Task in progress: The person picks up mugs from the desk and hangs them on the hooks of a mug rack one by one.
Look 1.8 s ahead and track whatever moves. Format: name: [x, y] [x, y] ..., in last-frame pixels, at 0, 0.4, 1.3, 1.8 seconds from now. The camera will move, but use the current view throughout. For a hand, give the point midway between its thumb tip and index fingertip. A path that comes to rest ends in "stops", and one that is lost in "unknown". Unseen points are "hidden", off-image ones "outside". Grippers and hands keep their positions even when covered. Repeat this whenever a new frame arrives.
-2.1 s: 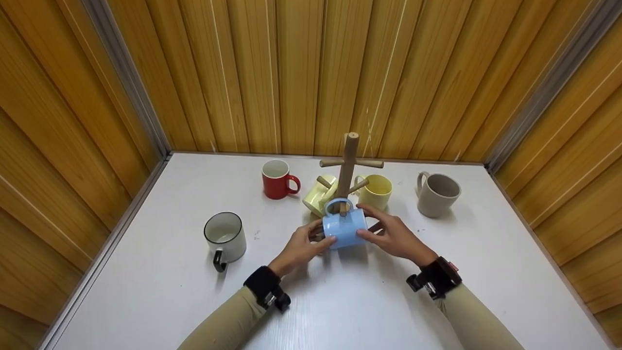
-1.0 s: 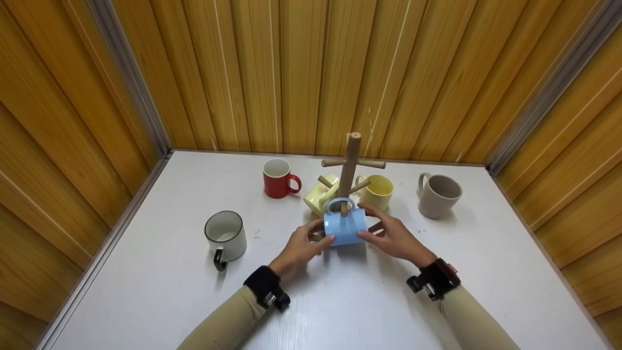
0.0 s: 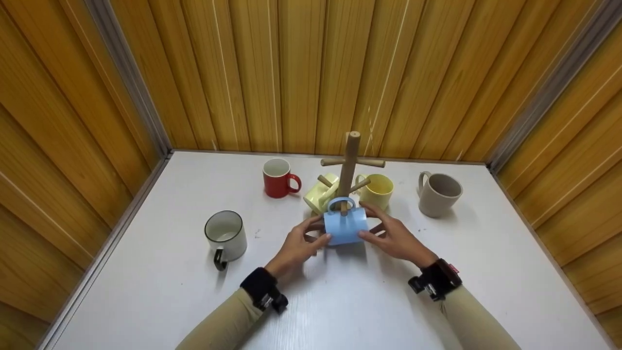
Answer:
left hand: [332, 229] [325, 218] [353, 198] [351, 197]
right hand: [365, 221] [368, 223] [379, 222] [379, 191]

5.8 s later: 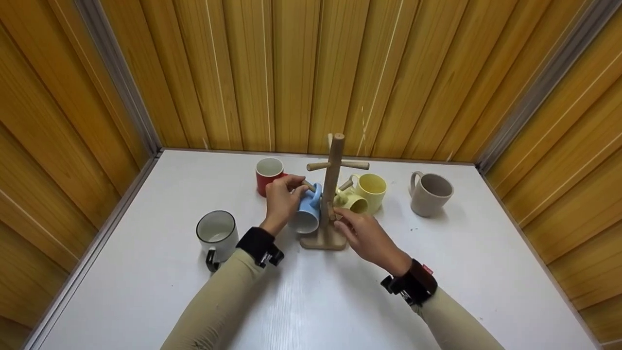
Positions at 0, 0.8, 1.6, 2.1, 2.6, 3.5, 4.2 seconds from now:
left hand: [311, 185] [311, 185] [311, 185] [310, 185] [310, 187] [306, 205] [302, 219]
right hand: [337, 221] [337, 221] [338, 222] [338, 222] [340, 223] [373, 202] [411, 183]

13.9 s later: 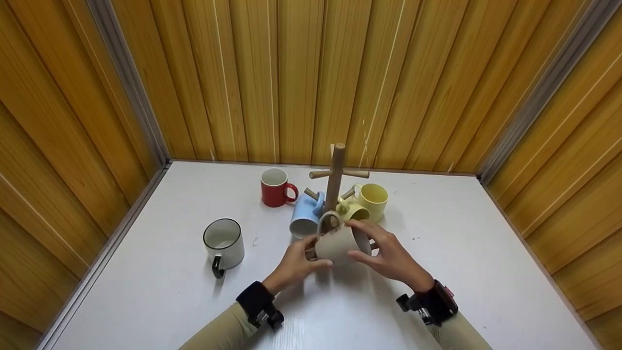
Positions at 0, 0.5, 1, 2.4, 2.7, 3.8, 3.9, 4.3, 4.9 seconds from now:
left hand: [334, 252] [331, 252] [330, 250] [329, 248] [329, 247] [324, 245] [323, 244] [315, 237] [331, 218]

